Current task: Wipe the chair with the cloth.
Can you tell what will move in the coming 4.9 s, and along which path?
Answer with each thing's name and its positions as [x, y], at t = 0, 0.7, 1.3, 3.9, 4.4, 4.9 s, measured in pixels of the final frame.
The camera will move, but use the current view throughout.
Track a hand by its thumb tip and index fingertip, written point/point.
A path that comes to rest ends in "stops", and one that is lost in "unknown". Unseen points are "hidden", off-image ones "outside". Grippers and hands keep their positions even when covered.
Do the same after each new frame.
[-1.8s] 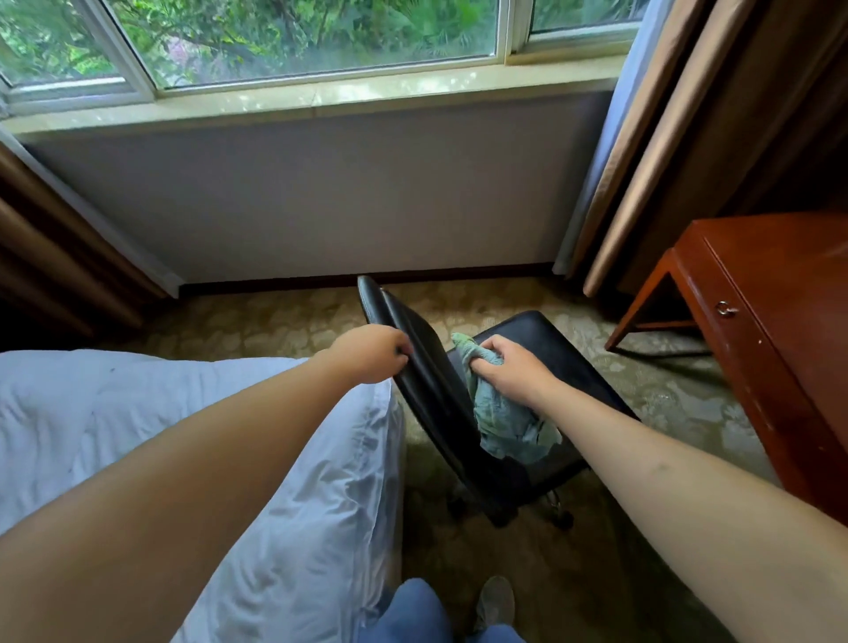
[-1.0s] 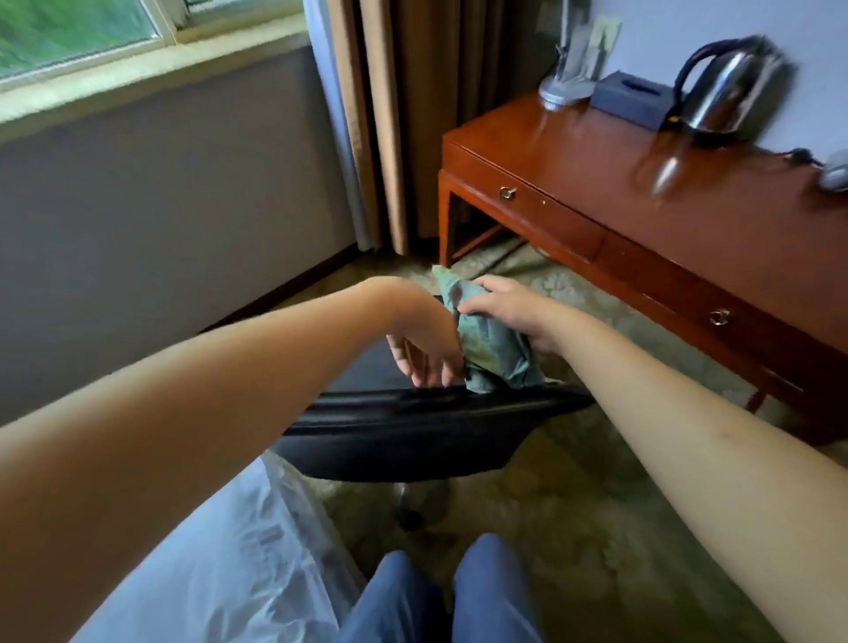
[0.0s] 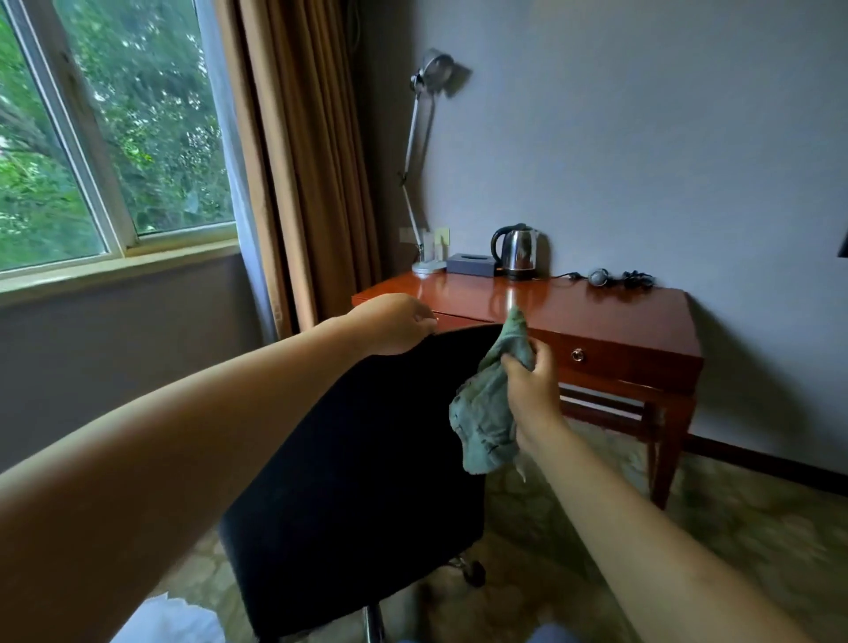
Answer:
black swivel chair: [371, 484] [365, 462] [347, 459] hidden hidden [374, 431]
pale green cloth: [488, 404] [403, 417] [392, 423] hidden [315, 501] [331, 480]
left hand: [436, 319]/[433, 324] [432, 321]/[426, 331] [385, 325]/[379, 341] unknown
right hand: [506, 354]/[513, 341] [414, 375]/[428, 354] [404, 376]/[414, 357] unknown

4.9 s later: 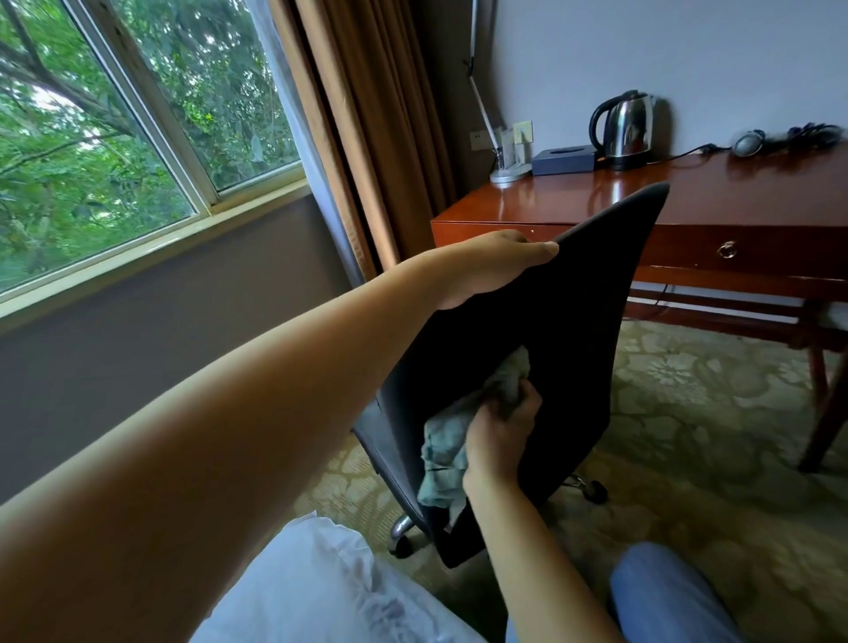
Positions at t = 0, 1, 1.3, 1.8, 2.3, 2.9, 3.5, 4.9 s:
black swivel chair: [510, 371] [515, 376] [502, 384] [516, 386] [517, 396] [501, 415] [501, 411] [526, 391]
pale green cloth: [461, 424] [437, 433] [497, 393] [496, 436] [525, 395] [557, 342] [547, 343] [581, 349]
left hand: [557, 243]/[543, 260] [558, 251]/[543, 265] [549, 252]/[528, 261] [557, 264]/[536, 245] [540, 274]/[528, 252] [537, 279]/[513, 268] [532, 287]/[503, 275] [616, 258]/[597, 222]
right hand: [490, 398]/[512, 371] [464, 422]/[494, 394] [523, 365]/[552, 357] [541, 417]/[547, 417] [547, 389]/[569, 375] [559, 334]/[597, 315] [564, 335]/[599, 313] [625, 303]/[620, 304]

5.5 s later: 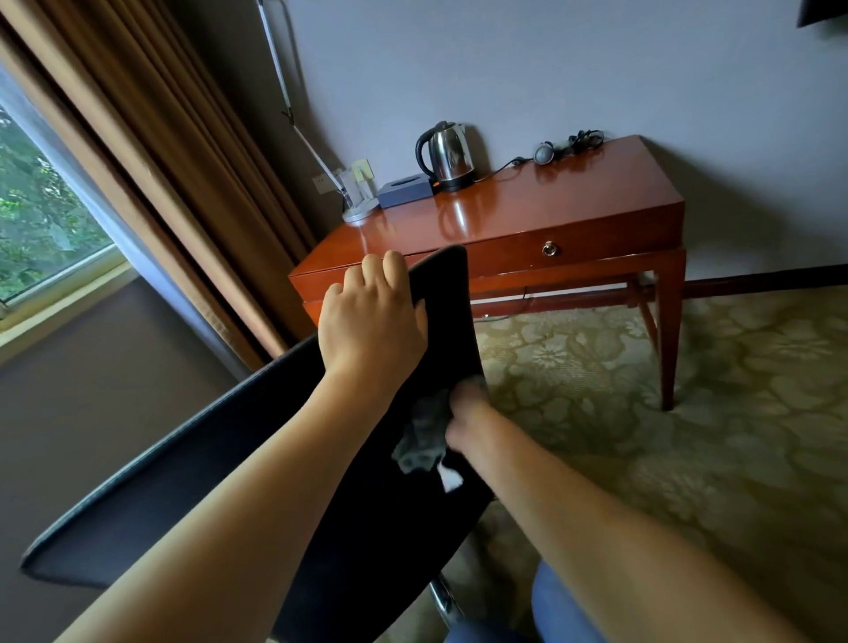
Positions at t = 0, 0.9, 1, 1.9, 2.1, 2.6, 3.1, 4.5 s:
black swivel chair: [364, 471] [368, 476] [376, 463] [357, 403] [364, 398] [373, 387] [354, 421] [328, 480]
pale green cloth: [427, 435] [464, 377] [462, 360] [468, 456] [463, 483] [475, 458] [444, 395] [364, 514]
left hand: [421, 297]/[386, 275] [421, 297]/[399, 277] [423, 295]/[402, 277] [458, 387]/[441, 345] [462, 384]/[445, 340] [470, 376]/[452, 334] [421, 381]/[421, 347] [317, 469]/[333, 447]
right hand: [413, 372]/[443, 388] [480, 340]/[487, 332] [469, 335]/[485, 311] [475, 416]/[479, 409] [479, 430]/[476, 438] [479, 409]/[476, 414] [443, 396]/[454, 363] [376, 492]/[402, 464]

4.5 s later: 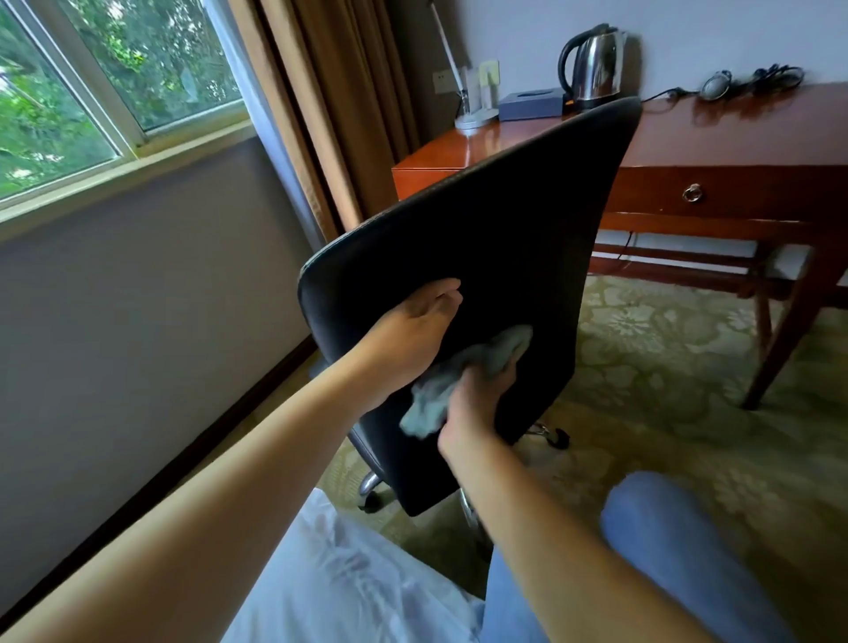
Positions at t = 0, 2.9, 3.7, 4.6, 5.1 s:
black swivel chair: [464, 312] [429, 312] [429, 308] [434, 305] [442, 307]
pale green cloth: [453, 378] [413, 505] [382, 508] [481, 408] [466, 485]
left hand: [460, 295]/[473, 284] [426, 416]/[431, 422] [422, 409]/[432, 425] [443, 411]/[445, 435] [459, 427]/[457, 421]
right hand: [471, 361]/[499, 346] [435, 476]/[427, 485] [415, 493]/[397, 493] [489, 401]/[511, 392] [494, 458]/[511, 466]

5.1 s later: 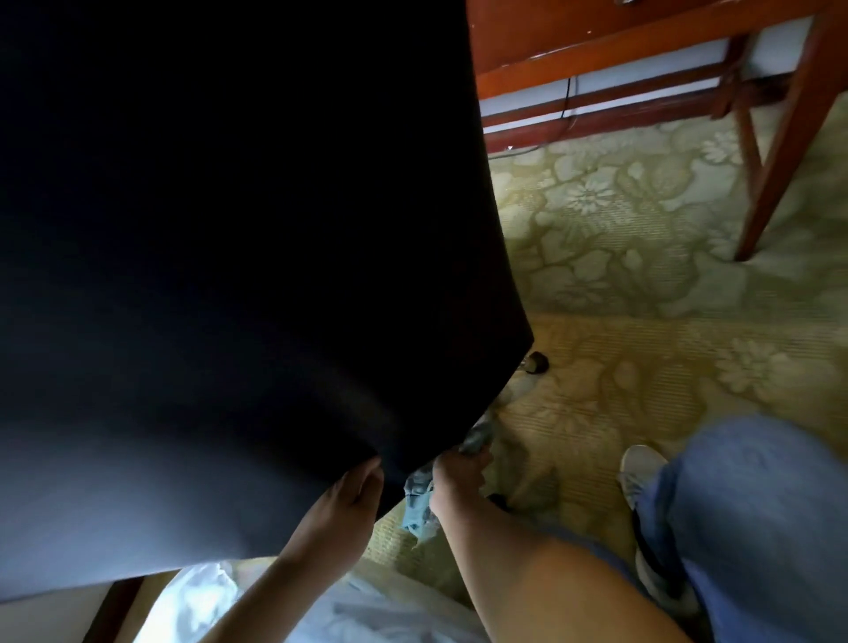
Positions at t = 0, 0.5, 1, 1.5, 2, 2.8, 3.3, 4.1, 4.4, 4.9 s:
black swivel chair: [298, 305] [281, 304] [277, 289] [303, 308] [291, 293] [297, 295] [318, 280] stops
pale green cloth: [424, 493] [425, 430] [450, 356] [488, 389] [476, 260] [497, 326] [517, 374] [508, 257] [515, 345] [492, 470]
left hand: [367, 470]/[371, 451] [378, 455]/[387, 442] [423, 415]/[435, 413] [461, 389]/[465, 393] [459, 383]/[457, 385] [489, 387]/[487, 352] [486, 399]/[489, 361] [482, 417]/[482, 386] [478, 420]/[484, 390] [484, 429]/[486, 405]
right hand: [450, 450]/[475, 447] [440, 400]/[458, 374] [451, 350]/[468, 316] [499, 344]/[503, 347] [480, 245]/[490, 207] [498, 272]/[489, 281] [506, 314]/[501, 328] [511, 240]/[501, 214] [517, 294]/[513, 301] [484, 427]/[473, 421]

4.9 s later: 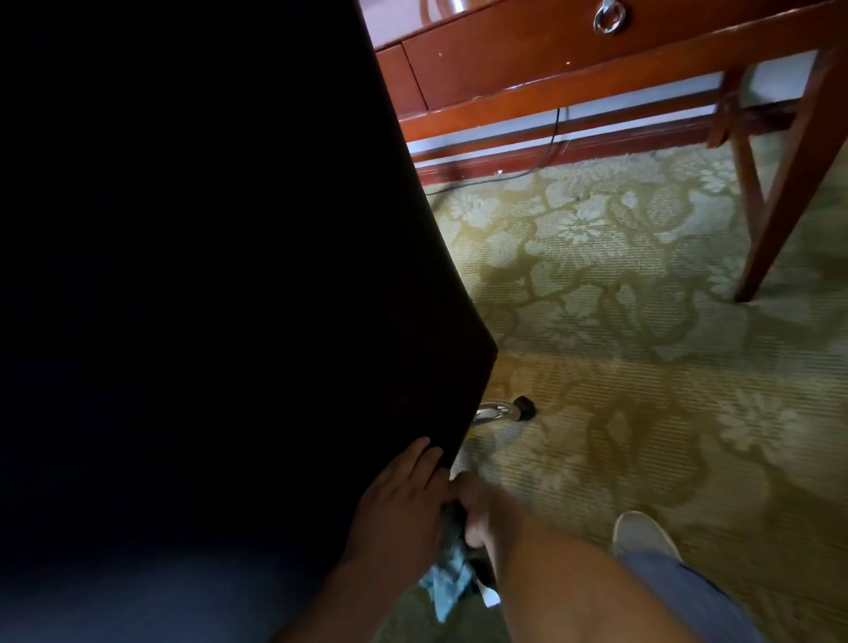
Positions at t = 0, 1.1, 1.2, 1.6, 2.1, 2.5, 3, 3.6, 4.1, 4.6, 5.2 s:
black swivel chair: [238, 345] [189, 410] [164, 446] outside outside outside outside outside outside outside outside
pale green cloth: [450, 567] [400, 186] [343, 131] [427, 627] outside hidden outside outside outside outside outside
left hand: [437, 528]/[443, 492] [420, 552]/[428, 496] [402, 530]/[398, 468] outside/[197, 582] outside unknown
right hand: [446, 510]/[431, 503] [397, 163]/[316, 55] [353, 109]/outside [425, 587]/[414, 488] outside unknown

